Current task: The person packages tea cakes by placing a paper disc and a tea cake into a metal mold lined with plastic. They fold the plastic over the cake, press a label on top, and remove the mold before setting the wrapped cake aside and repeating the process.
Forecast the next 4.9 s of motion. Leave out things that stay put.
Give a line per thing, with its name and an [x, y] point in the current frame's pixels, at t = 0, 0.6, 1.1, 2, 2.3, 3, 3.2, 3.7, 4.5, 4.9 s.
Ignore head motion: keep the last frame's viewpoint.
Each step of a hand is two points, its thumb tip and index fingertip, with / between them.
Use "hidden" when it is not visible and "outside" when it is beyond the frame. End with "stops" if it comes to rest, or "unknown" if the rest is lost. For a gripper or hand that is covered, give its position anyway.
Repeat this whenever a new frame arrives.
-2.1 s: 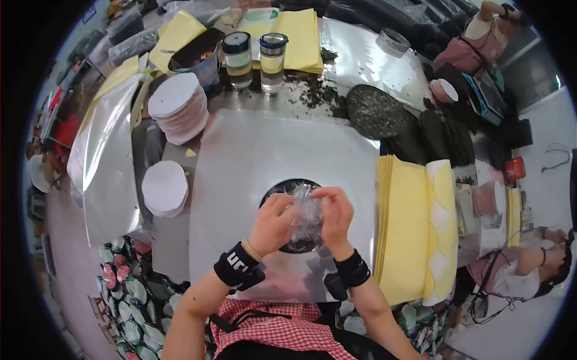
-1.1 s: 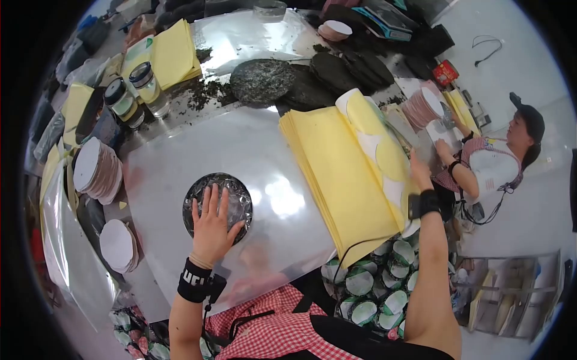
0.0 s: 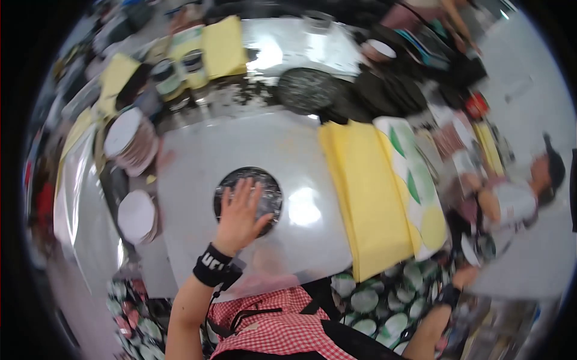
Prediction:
metal ring mold: [248, 202] [248, 202] [247, 205] [237, 232] [232, 294] [236, 201] stops
dark round tea cake: [307, 90] [307, 90] [307, 90] [307, 90] [307, 90] [307, 90] [307, 90] [268, 95] [242, 193] [240, 192]
white paper disc: hidden hidden hidden hidden [133, 217] [132, 210] [133, 211] [228, 188] hidden hidden
round green label: [476, 249] [244, 198] [244, 202] hidden hidden hidden hidden hidden hidden hidden
left hand: [267, 216]/[256, 183] [268, 218]/[263, 191] [217, 214]/[212, 193] [195, 295]/[189, 291] [193, 289]/[192, 284] [152, 225]/[139, 213] [146, 224]/[138, 213] [227, 232]/[232, 220] [236, 215]/[228, 187] [235, 300]/[231, 287]
right hand: [470, 255]/[474, 254] [257, 227]/[258, 187] [230, 232]/[217, 199] [262, 261]/[259, 237] [271, 305]/[272, 288] [320, 309]/[304, 306] [319, 159]/[316, 140] [297, 128]/[283, 109] [246, 191]/[242, 172] [247, 219]/[242, 173]

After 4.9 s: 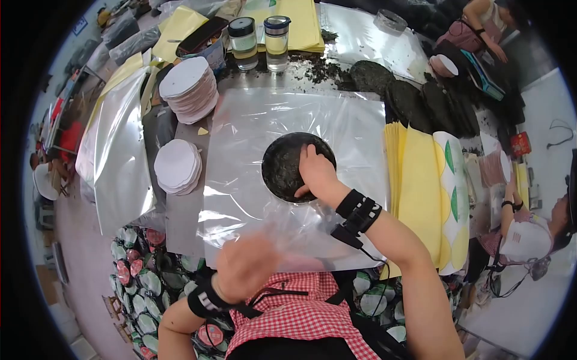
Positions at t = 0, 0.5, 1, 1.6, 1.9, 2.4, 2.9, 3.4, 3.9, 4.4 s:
dark round tea cake: [298, 166] [298, 168] [295, 172] [301, 176] [299, 174] [297, 180] [300, 181] [307, 183] stops
clear plastic sheet: [297, 178] [298, 172] [296, 163] [303, 158] [295, 170] [304, 176] [308, 181] stops
round green label: hidden hidden hidden hidden hidden hidden hidden [460, 199] [461, 201] [486, 233]
left hand: [275, 274]/[276, 261] [310, 222]/[298, 186] [296, 188]/[287, 176] [313, 191]/[309, 163] [285, 174]/[270, 153] [294, 194]/[293, 172] [306, 197]/[303, 166] [312, 202]/[308, 169] stops
right hand: [300, 195]/[307, 149] [371, 240]/[375, 226] [315, 169]/[341, 143] [328, 167]/[332, 158] [319, 161]/[299, 162] [301, 208]/[294, 188] [317, 193]/[318, 189] [453, 209]/[458, 207] [461, 206]/[462, 210] [493, 239]/[491, 235]

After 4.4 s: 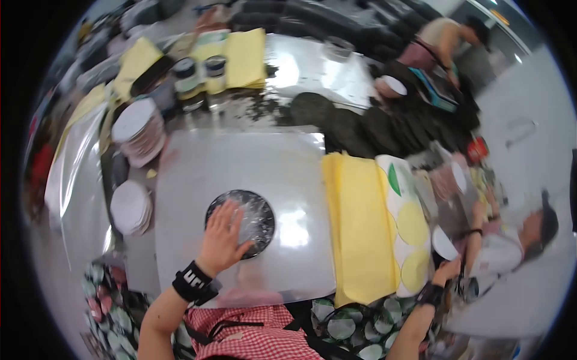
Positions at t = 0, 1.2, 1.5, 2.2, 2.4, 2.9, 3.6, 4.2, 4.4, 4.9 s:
metal ring mold: [240, 224] [236, 224] [244, 253] [211, 264] [214, 294] [217, 216] [222, 222] stops
dark round tea cake: [348, 130] [348, 130] [348, 130] [348, 130] [348, 130] [348, 130] [342, 127] [220, 214] [228, 215] [227, 214]
clear plastic sheet: [243, 222] [239, 224] [232, 226] hidden hidden hidden hidden hidden hidden hidden
white paper disc: hidden [129, 205] [129, 205] [129, 205] [129, 205] [129, 205] [156, 197] hidden hidden hidden
round green label: [444, 244] [236, 222] [231, 226] hidden hidden hidden hidden hidden hidden hidden
left hand: [248, 240]/[238, 207] [212, 235]/[208, 212] [233, 265]/[227, 235] [179, 298]/[175, 292] [180, 297]/[178, 292] [169, 286]/[170, 278] [153, 230]/[152, 221] [212, 255]/[209, 232] [224, 241]/[218, 191] [224, 240]/[222, 210]
right hand: [453, 248]/[451, 244] [221, 246]/[209, 216] [241, 222]/[240, 194] [247, 287]/[247, 267] [251, 311]/[254, 300] [249, 270]/[249, 243] [343, 144]/[347, 131] [238, 254]/[233, 220] [238, 219]/[234, 191] [235, 235]/[234, 212]

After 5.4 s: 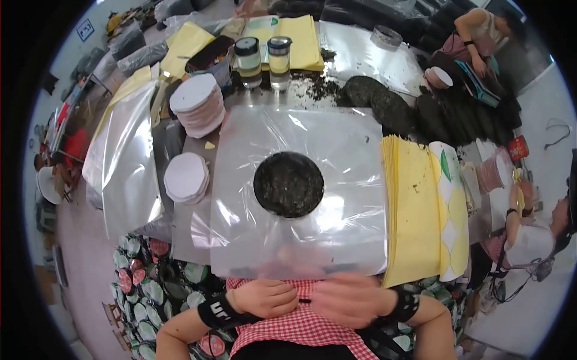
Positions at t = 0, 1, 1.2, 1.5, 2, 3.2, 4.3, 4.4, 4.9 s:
metal ring mold: [288, 185] [288, 185] [288, 185] [288, 185] [288, 185] [288, 185] [288, 185] [279, 221] [300, 184]
dark round tea cake: [288, 184] [294, 190] [295, 187] [292, 199] [297, 198] [290, 199] hidden hidden hidden
clear plastic sheet: [296, 191] [299, 181] [299, 177] [296, 198] [294, 203] [294, 203] hidden hidden hidden
round green label: hidden hidden hidden [449, 161] [449, 161] [289, 197] hidden hidden hidden
left hand: [278, 291]/[280, 281] [302, 194]/[297, 169] [296, 187]/[288, 165] [294, 208]/[294, 199] [308, 216]/[303, 187] [264, 207]/[262, 187] [227, 258]/[225, 249] [231, 266]/[230, 259] [231, 263]/[233, 261]
right hand: [348, 306]/[340, 300] [316, 170]/[318, 166] [317, 141]/[300, 141] [312, 185]/[306, 184] [387, 183]/[389, 174] [279, 221]/[279, 182] [305, 250]/[308, 218] [300, 255]/[305, 234] [303, 231]/[312, 202]

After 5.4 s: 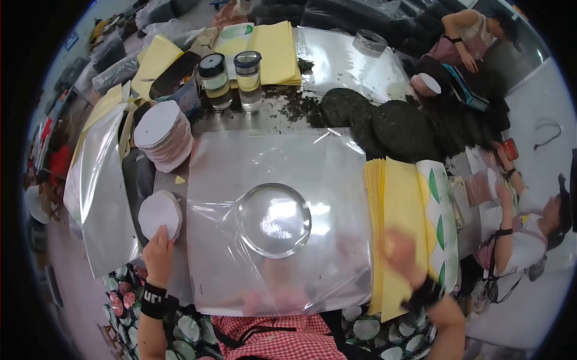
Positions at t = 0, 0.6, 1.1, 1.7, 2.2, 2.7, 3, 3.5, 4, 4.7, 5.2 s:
dark round tea cake: [402, 130] [349, 144] [274, 219] [273, 222] [273, 222] [273, 222] [274, 224] [272, 235] [278, 249] [285, 252] [289, 248]
clear plastic sheet: [278, 221] [278, 221] [278, 221] [278, 221] [278, 221] [275, 223] [277, 206] [271, 216] [271, 238] [282, 248] [287, 245]
white paper disc: [159, 214] [274, 218] hidden hidden hidden hidden hidden hidden hidden hidden hidden
left hand: [170, 242]/[163, 227] [263, 263]/[272, 253] [264, 223]/[261, 192] [264, 277]/[256, 254] [257, 311]/[253, 303] [246, 285]/[227, 261] [279, 240]/[269, 232] [281, 241]/[269, 216] [273, 239]/[255, 212] [295, 268]/[291, 234] [286, 249]/[293, 229]
right hand: [374, 244]/[376, 232] [360, 203]/[352, 181] [284, 222]/[281, 191] [283, 286]/[287, 256] [306, 338]/[302, 335] [307, 279]/[320, 248] [308, 248]/[341, 212] [281, 243]/[273, 228] [282, 248]/[273, 237] [378, 264]/[383, 253] [437, 282]/[441, 279]

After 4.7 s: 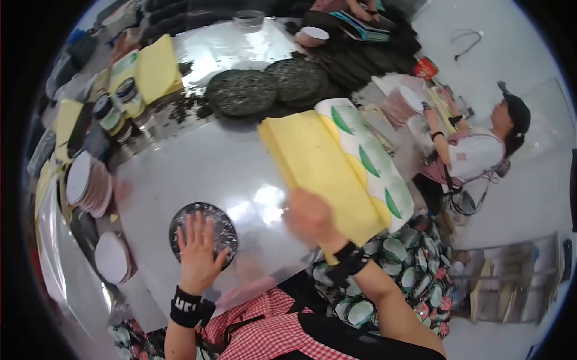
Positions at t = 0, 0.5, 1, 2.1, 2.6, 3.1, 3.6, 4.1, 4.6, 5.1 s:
metal ring mold: [203, 238] [203, 238] [203, 238] [198, 240] [189, 300] [197, 287] [206, 315] [190, 212] stops
dark round tea cake: [203, 237] [206, 232] [197, 233] [206, 237] outside hidden hidden hidden hidden hidden
dark round tea cake: [242, 93] [242, 93] [242, 93] [242, 93] [242, 93] [242, 93] [242, 93] [242, 93] [242, 93] [215, 95]
clear plastic sheet: [205, 236] [208, 231] [200, 232] [206, 237] outside hidden hidden hidden hidden hidden
clear plastic sheet: hidden hidden hidden hidden hidden [177, 239] [186, 223] [191, 221] [189, 215] [189, 215]
white paper disc: hidden hidden hidden [110, 257] [110, 257] [110, 257] [110, 257] [110, 257] [109, 256] [190, 212]
round green label: [398, 198] [398, 200] [450, 196] [198, 234] outside hidden hidden hidden hidden hidden
left hand: [225, 251]/[206, 219] [207, 235]/[206, 214] [206, 238]/[202, 214] [183, 257]/[169, 236] [193, 305]/[170, 287] [187, 327]/[179, 321] [183, 320]/[181, 315] [180, 318]/[178, 309] [125, 270]/[116, 261] [198, 255]/[198, 241]
right hand: [300, 214]/[298, 201] [387, 211]/[391, 206] [438, 206]/[439, 201] [197, 265]/[176, 243] [189, 290]/[177, 271] [235, 298]/[220, 280] [253, 317]/[244, 306] [221, 258]/[220, 231] [252, 166]/[245, 145] [232, 129]/[215, 110]

